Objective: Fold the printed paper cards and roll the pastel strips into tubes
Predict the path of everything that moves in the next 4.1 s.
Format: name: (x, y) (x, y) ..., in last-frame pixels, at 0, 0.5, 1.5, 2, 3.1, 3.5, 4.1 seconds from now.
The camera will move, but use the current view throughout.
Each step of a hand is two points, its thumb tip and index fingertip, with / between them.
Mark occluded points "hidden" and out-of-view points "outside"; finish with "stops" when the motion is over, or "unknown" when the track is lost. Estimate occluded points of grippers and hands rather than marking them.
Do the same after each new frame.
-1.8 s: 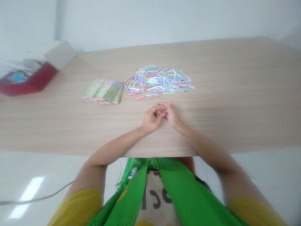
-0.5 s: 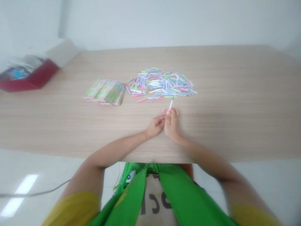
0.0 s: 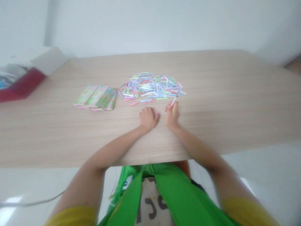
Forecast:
pink paper tube: (156, 114) (149, 108) (149, 112) (151, 112) (152, 118) (152, 118) (157, 118)
pale lavender paper tube: (174, 101) (165, 106) (160, 111) (160, 112) (156, 117) (156, 117) hidden
left hand: (159, 113)/(154, 111) (152, 109)/(150, 109) (153, 112)/(153, 112) (154, 113)/(153, 113) (156, 118)/(156, 116) (156, 119)/(156, 119) (158, 117)/(159, 110)
right hand: (170, 106)/(168, 106) (168, 107)/(165, 110) (165, 111)/(164, 113) (165, 113)/(163, 114) (156, 116)/(159, 112) (157, 118)/(158, 114) (157, 116)/(157, 115)

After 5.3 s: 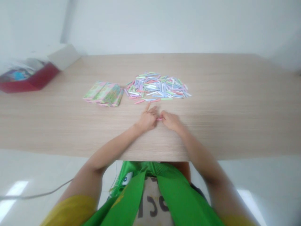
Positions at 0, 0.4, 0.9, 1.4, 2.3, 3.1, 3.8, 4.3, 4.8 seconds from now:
pink paper tube: (159, 119) (161, 117) (159, 119) (159, 119) (159, 120) (168, 122) (163, 123) (161, 120) (162, 114)
pale lavender paper tube: hidden hidden hidden hidden hidden hidden (166, 116) (165, 113) (167, 109)
left hand: (156, 120)/(159, 119) (159, 119)/(160, 116) (157, 120)/(157, 109) (162, 124)/(157, 114) (158, 123)/(159, 117) (164, 121)/(165, 122) (164, 120)/(165, 127) (161, 120)/(161, 126) (161, 115)/(161, 122)
right hand: (162, 117)/(161, 117) (162, 117)/(161, 118) (162, 118)/(161, 118) (160, 118)/(161, 118) (160, 119)/(160, 120) (161, 122)/(166, 126) (161, 117)/(162, 115) (162, 111)/(162, 117) (164, 109)/(161, 114)

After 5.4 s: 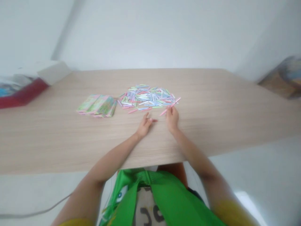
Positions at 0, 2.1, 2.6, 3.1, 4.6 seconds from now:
pink paper tube: (165, 112) (194, 107) (192, 106) stops
pink paper tube: (177, 101) (189, 101) (188, 101) (188, 101) (187, 99)
pink paper tube: hidden hidden hidden (131, 110) (153, 112)
left hand: (152, 118)/(150, 112) (151, 125)/(155, 123) (150, 126)/(155, 121) (132, 111)/(135, 110) (158, 118)/(161, 115)
right hand: (170, 105)/(166, 110) (200, 103)/(202, 104) unknown

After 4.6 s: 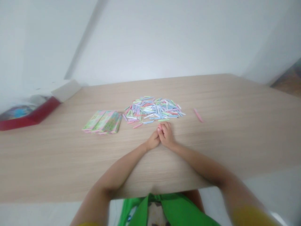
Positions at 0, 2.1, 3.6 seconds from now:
pink paper tube: hidden (138, 122) (160, 128)
left hand: (165, 134)/(169, 131) (138, 122)/(139, 122) (161, 131)/(163, 123)
right hand: (159, 129)/(157, 129) (165, 121)/(164, 124) (163, 126)/(162, 126)

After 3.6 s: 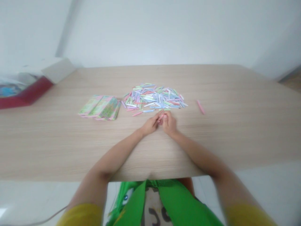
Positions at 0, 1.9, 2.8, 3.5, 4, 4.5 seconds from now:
pink paper tube: (165, 117) (154, 114) (159, 117) (156, 119) hidden hidden
pink paper tube: (160, 118) hidden (153, 117) (154, 122) (152, 119) (141, 121)
right hand: (164, 115)/(162, 115) (153, 114)/(152, 117) (157, 108)/(161, 116) (152, 116)/(156, 123) (166, 105)/(162, 116) (165, 109)/(162, 107)

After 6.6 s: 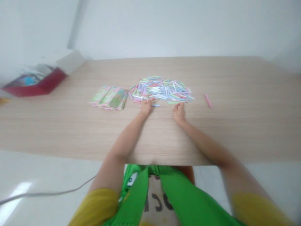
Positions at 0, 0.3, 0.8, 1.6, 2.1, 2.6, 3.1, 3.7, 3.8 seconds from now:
light blue paper tube: (157, 105) (157, 106) hidden hidden hidden hidden (150, 119) stops
left hand: (153, 97)/(154, 101) (156, 97)/(154, 105) (159, 109)/(160, 105) (166, 111)/(165, 106) (165, 112)/(165, 105) unknown
right hand: (176, 105)/(176, 105) (175, 109)/(176, 106) (173, 104)/(175, 105) (165, 108)/(167, 107) (165, 110)/(167, 109) (162, 113)/(165, 110) (163, 111)/(159, 110) (165, 109)/(165, 114) (169, 108)/(169, 114)

